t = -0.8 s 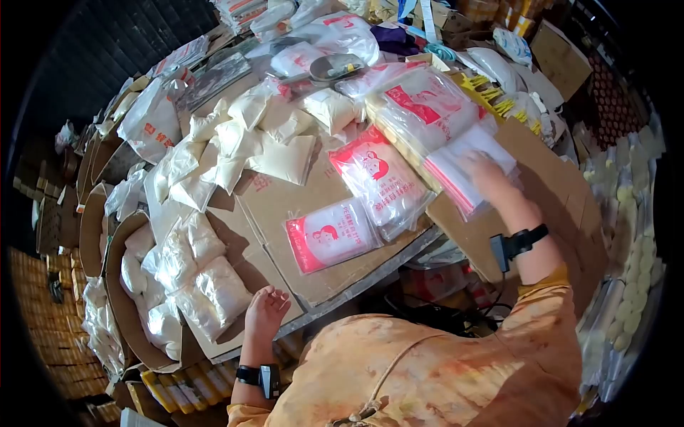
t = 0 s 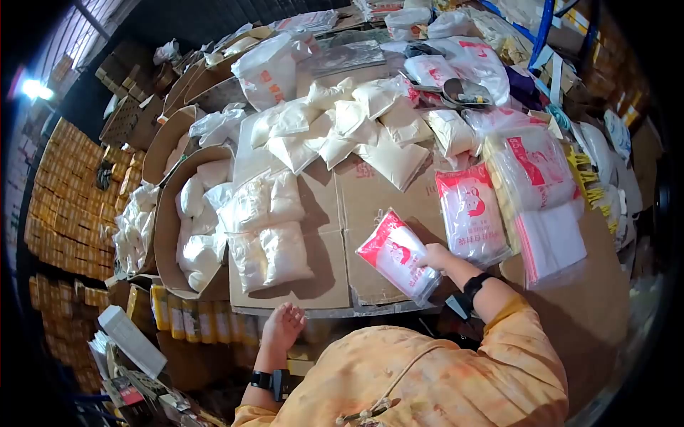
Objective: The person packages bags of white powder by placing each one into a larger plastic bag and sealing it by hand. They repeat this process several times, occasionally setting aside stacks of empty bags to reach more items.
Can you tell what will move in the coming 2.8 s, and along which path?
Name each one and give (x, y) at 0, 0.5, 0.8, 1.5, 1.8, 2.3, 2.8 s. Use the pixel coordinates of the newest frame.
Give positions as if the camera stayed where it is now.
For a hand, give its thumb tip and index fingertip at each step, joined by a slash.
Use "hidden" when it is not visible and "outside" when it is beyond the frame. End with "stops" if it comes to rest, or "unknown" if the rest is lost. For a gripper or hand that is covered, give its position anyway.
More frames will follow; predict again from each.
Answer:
small pack of plastic bags with red label: (400, 257) (473, 215) stops
single clear zip bag with red strip: hidden hidden hidden (554, 240) (549, 212) (339, 250) (334, 255)
left hand: (284, 305)/(288, 307) (305, 282)/(309, 283) (303, 278)/(307, 279) (318, 268)/(323, 270) (351, 263)/(355, 265) (352, 254)/(351, 260) (349, 263)/(355, 267)
right hand: (415, 266)/(419, 258) (503, 226)/(507, 204) (482, 238)/(486, 225) (558, 246)/(560, 246) (549, 206)/(546, 208) (373, 254)/(369, 241) (360, 267)/(347, 264)

